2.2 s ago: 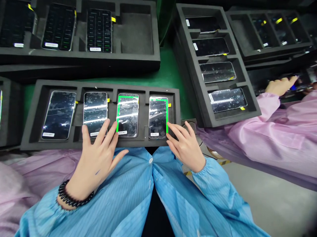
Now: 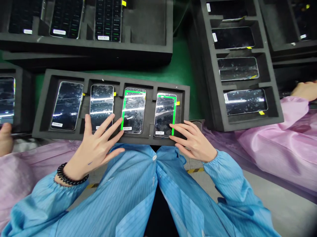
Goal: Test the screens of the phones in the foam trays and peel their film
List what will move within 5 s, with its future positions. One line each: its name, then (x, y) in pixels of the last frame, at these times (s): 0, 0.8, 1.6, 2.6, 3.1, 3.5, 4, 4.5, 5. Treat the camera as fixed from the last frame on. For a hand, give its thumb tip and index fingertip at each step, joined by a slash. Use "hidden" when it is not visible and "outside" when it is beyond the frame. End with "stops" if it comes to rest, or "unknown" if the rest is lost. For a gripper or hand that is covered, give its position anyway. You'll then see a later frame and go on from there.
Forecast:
left hand: (124, 146)/(125, 133) (124, 149)/(132, 134) (134, 150)/(144, 135) (134, 127)/(144, 119) (135, 113)/(145, 108) (136, 103)/(146, 98) (138, 100)/(146, 95) (100, 119)/(108, 97) (119, 118)/(122, 98)
right hand: (176, 144)/(170, 138) (171, 144)/(165, 138) (160, 143)/(156, 137) (161, 125)/(156, 120) (162, 113)/(157, 110) (163, 104)/(158, 102) (163, 99)/(159, 95) (174, 126)/(168, 115) (179, 116)/(176, 105)

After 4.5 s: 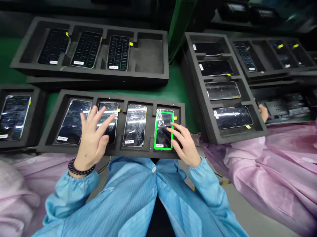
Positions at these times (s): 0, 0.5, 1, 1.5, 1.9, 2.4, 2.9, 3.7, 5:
left hand: (106, 134)/(114, 115) (121, 132)/(126, 115) (123, 128)/(127, 111) stops
right hand: (172, 140)/(166, 129) (176, 130)/(172, 120) (176, 149)/(167, 146) (182, 149)/(173, 146) (174, 119)/(172, 112) (171, 125)/(168, 120) (164, 141)/(161, 135) (158, 156)/(154, 153) (161, 126)/(159, 119)

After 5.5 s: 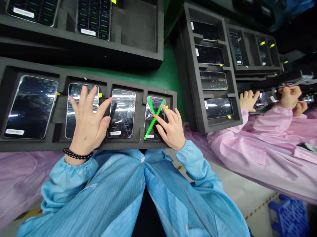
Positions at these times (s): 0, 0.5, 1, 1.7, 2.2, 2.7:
left hand: (109, 117)/(113, 98) (109, 118)/(113, 97) (110, 119)/(113, 98) (101, 117)/(107, 97) (71, 122)/(92, 128) (60, 130)/(84, 138)
right hand: (157, 124)/(153, 116) (161, 136)/(157, 127) (165, 148)/(161, 140) (157, 120)/(152, 116) (136, 100)/(135, 93) (134, 104)/(132, 98)

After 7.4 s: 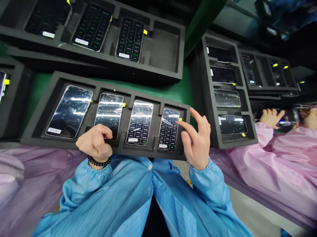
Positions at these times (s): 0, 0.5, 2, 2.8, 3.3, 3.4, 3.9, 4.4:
left hand: (100, 131)/(111, 139) (140, 121)/(146, 107) (136, 126)/(137, 105) (125, 163)/(132, 142) (128, 161)/(134, 139) stops
right hand: (184, 131)/(177, 124) (184, 132)/(181, 123) (180, 132)/(184, 118) (167, 156)/(163, 146) stops

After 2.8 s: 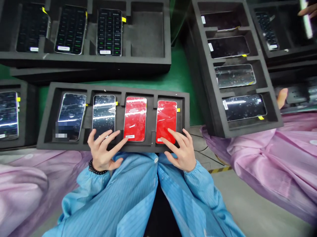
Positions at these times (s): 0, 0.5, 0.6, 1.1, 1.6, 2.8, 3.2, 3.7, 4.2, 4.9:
smartphone: (166, 122) (166, 122) (166, 122) (166, 122) (166, 122) (166, 122) (166, 122) (170, 129) (161, 148) (165, 160)
clear screen film with yellow tab: (166, 122) (166, 122) (166, 122) (166, 122) (166, 122) (166, 122) (166, 122) (170, 129) (163, 146) (167, 161)
left hand: (123, 159)/(127, 138) (126, 157)/(129, 135) (126, 157)/(129, 136) (126, 156)/(129, 135) (127, 156)/(128, 135) (123, 155)/(125, 131) (141, 115)/(145, 103) (172, 128)/(170, 114) (161, 143)/(162, 125) (156, 157)/(164, 134)
right hand: (166, 150)/(161, 140) (164, 150)/(159, 140) (164, 150)/(159, 139) (164, 150)/(159, 139) (164, 151)/(159, 139) (169, 149)/(165, 135) (176, 106)/(173, 103) (191, 110)/(184, 109) (187, 139)/(193, 151) outside/(195, 195)

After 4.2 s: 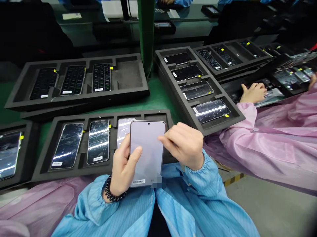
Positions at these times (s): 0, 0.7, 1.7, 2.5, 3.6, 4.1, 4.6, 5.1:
smartphone: (147, 153) (150, 163) (158, 156) (158, 157) (151, 160) (153, 161) (149, 149) (161, 136)
clear screen film with yellow tab: (148, 151) (151, 163) (125, 146) (138, 154) (126, 159) (135, 164) (149, 148) (161, 136)
left hand: (142, 145)/(143, 133) (137, 155)/(143, 138) (145, 142)/(153, 131) (149, 144)/(155, 132) (143, 145)/(148, 130) (145, 147)/(150, 132) (141, 139)/(146, 129) (152, 130)/(154, 124)
right hand: (157, 137)/(167, 147) (161, 190)/(170, 179) (160, 114)/(147, 121) (156, 113)/(149, 126) (153, 146)/(144, 131) (139, 137)/(130, 140) unknown

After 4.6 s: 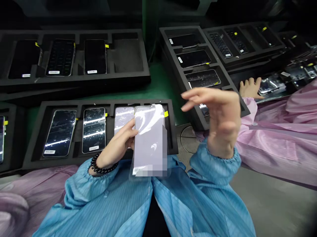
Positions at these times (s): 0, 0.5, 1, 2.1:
smartphone: (150, 141) (162, 127) (158, 126) (158, 126)
smartphone: (123, 122) (123, 122) (123, 122) (148, 150)
clear screen film with yellow tab: (150, 140) (162, 127) (158, 126) (158, 126)
left hand: (141, 129)/(146, 119) (152, 121)/(154, 114) (125, 108)/(124, 112) (140, 142)/(144, 127)

